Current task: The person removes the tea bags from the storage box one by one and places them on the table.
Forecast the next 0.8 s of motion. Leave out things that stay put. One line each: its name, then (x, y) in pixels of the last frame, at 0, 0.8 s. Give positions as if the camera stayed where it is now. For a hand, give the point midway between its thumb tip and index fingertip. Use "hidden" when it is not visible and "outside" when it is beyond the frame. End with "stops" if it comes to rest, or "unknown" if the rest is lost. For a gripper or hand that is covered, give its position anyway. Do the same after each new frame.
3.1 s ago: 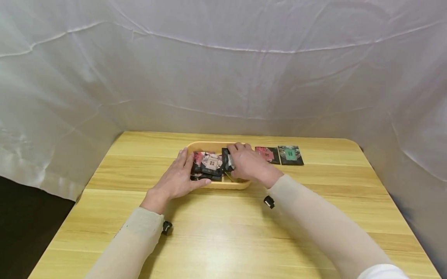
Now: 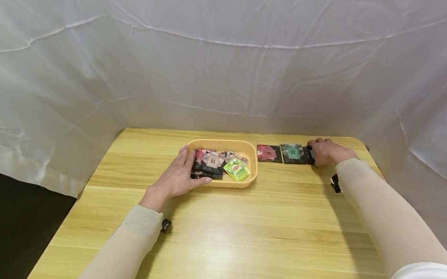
right hand: (313, 153) (306, 146)

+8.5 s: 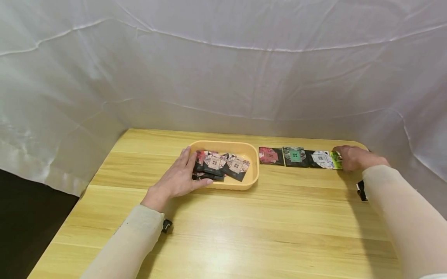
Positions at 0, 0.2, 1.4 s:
right hand: (342, 157) (342, 157) (280, 143)

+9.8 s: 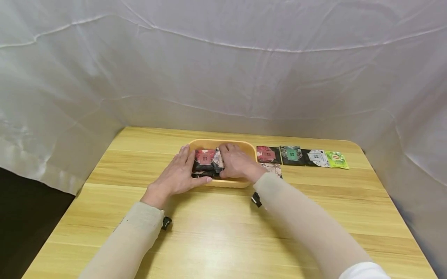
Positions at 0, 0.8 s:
pinkish beige and black tea bag: (219, 160) (248, 155)
right hand: (221, 160) (248, 155)

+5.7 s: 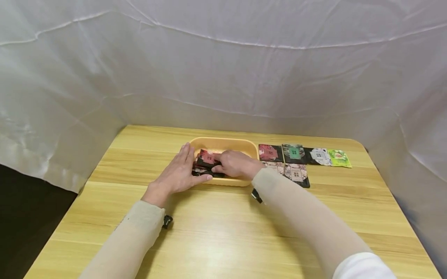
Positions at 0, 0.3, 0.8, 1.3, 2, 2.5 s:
red and black tea bag: (207, 160) (208, 159) (205, 161) (212, 164) (218, 160) (227, 154)
right hand: (214, 165) (212, 160) (207, 160) (215, 168) (221, 162) (230, 154)

